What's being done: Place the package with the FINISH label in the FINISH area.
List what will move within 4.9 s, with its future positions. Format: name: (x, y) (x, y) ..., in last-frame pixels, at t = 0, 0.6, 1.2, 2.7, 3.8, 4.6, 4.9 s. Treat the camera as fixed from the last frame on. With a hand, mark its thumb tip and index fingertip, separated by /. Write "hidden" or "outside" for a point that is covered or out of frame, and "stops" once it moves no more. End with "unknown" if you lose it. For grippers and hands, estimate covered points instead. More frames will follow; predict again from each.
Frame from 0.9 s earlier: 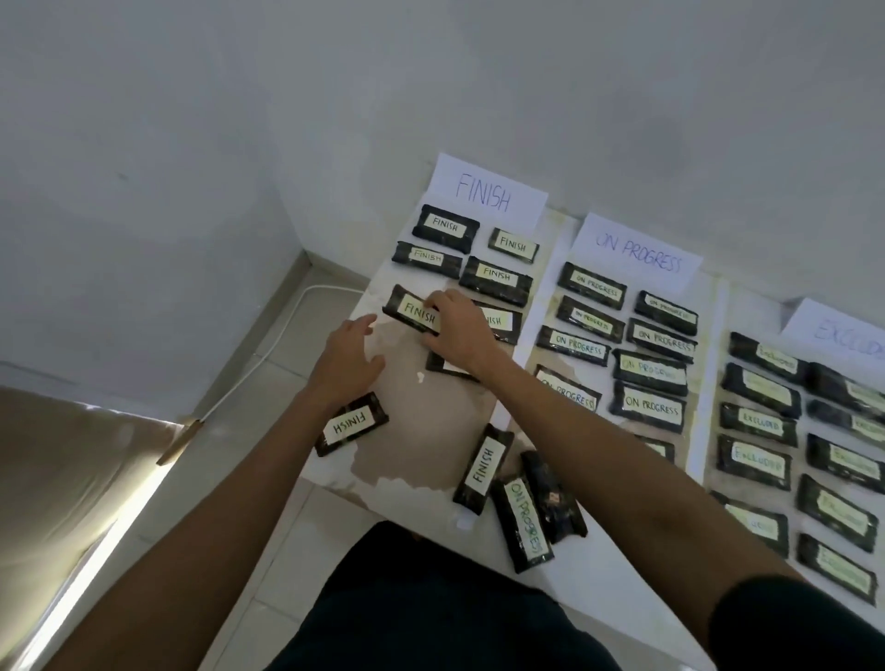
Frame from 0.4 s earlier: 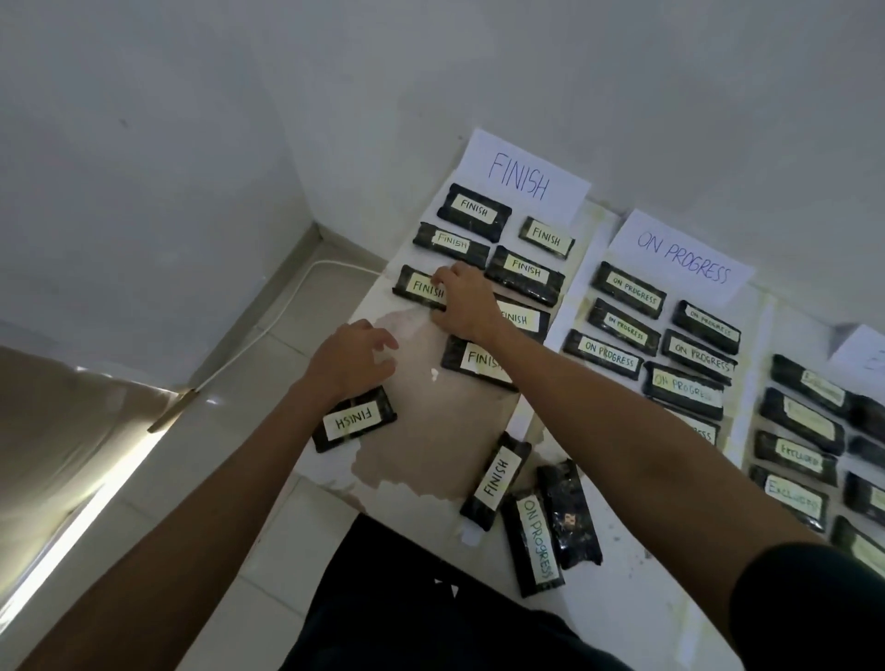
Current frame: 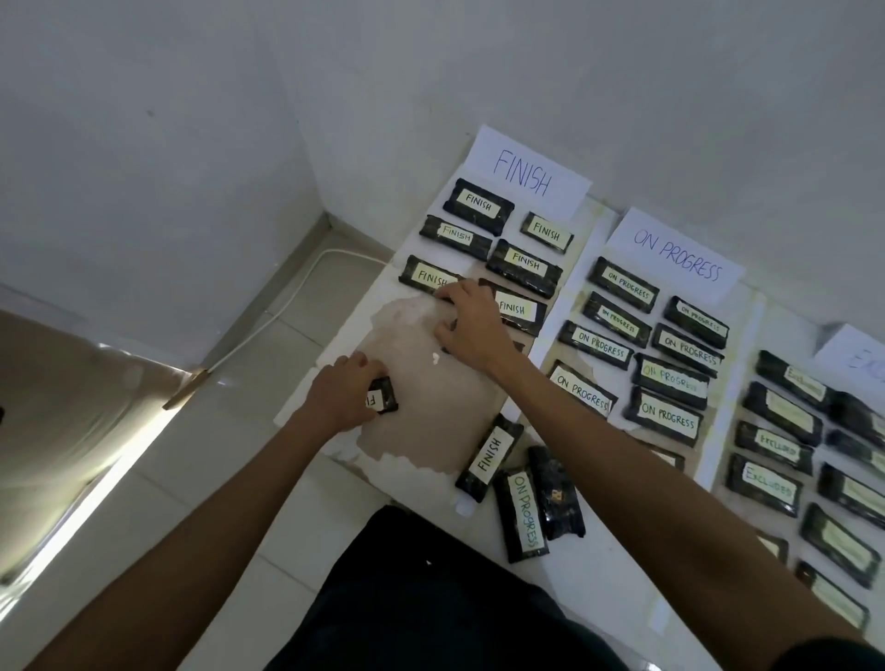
black package labeled FINISH: (362, 401) (399, 310) (407, 309) (416, 317) stops
slim black package labeled FINISH: (489, 457) (489, 457) (489, 457) (470, 401) stops
wide black package labeled FINISH: (556, 493) (556, 493) (556, 493) (556, 493) (579, 477) (556, 455) (471, 405)
left hand: (372, 411)/(380, 373) (382, 312)/(379, 300) (390, 301)/(381, 283) (447, 417)/(442, 370) (461, 444)/(482, 409) (515, 441)/(521, 426) (455, 398)/(451, 386)
right hand: (441, 324)/(439, 295) (420, 351)/(424, 316) (428, 332)/(426, 307) (475, 422)/(490, 391) (558, 480)/(577, 461) (551, 471)/(561, 434) (457, 421)/(460, 399)

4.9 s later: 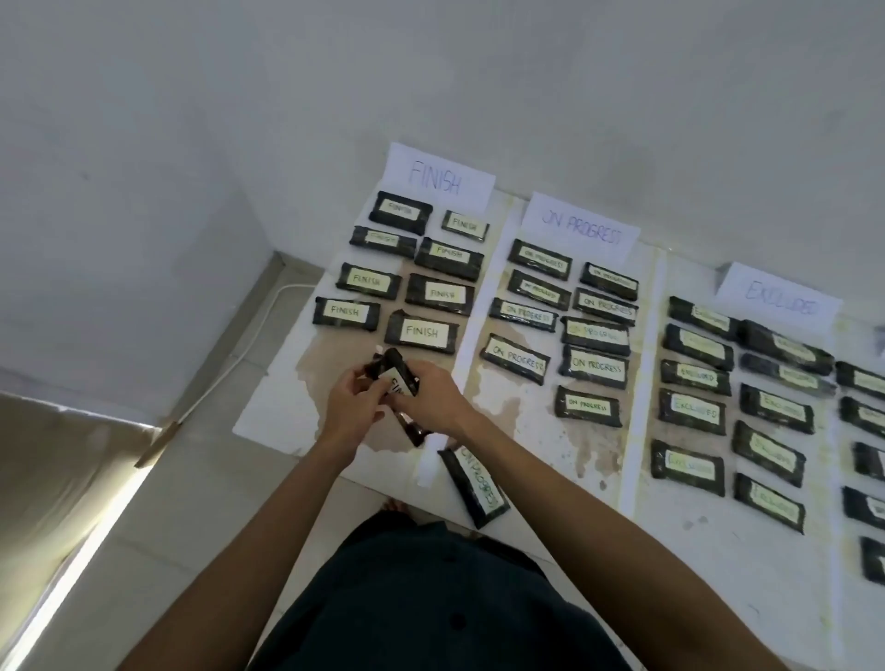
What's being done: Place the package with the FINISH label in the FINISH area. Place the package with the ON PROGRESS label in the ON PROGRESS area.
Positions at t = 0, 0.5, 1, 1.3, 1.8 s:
wide black package labeled FINISH: (397, 379) (311, 356) stops
black package labeled ON PROGRESS: (474, 484) (474, 484) (474, 484) (474, 484) (472, 465)
left hand: (382, 376)/(379, 367) (296, 355)/(280, 351) (308, 368)/(295, 351) (367, 419)/(372, 404) (457, 495)/(462, 441)
right hand: (384, 395)/(388, 377) (321, 367)/(318, 342) (335, 364)/(327, 346) (416, 400)/(409, 394) (468, 477)/(469, 430)

